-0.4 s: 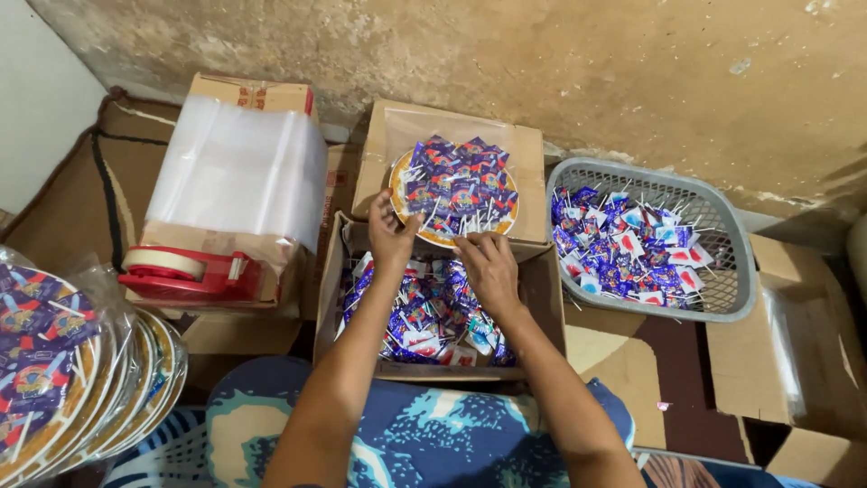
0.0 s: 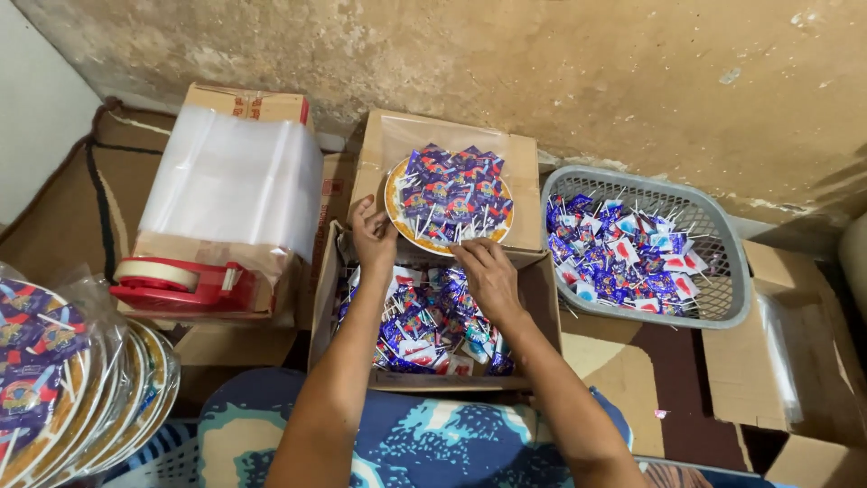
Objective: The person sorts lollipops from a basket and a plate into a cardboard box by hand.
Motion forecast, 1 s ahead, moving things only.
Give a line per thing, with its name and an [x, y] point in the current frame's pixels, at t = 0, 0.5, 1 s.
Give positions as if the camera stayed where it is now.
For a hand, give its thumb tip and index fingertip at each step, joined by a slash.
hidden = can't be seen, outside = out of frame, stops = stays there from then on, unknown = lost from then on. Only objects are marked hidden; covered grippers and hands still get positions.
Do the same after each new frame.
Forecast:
round plate of lollipops in clear plastic wrap: [450, 199] [431, 178] [432, 202]
left hand: [396, 222]/[367, 197] [383, 216]/[361, 198] [388, 239]/[360, 224]
right hand: [460, 256]/[453, 251] [429, 233]/[430, 223] [434, 258]/[435, 248]

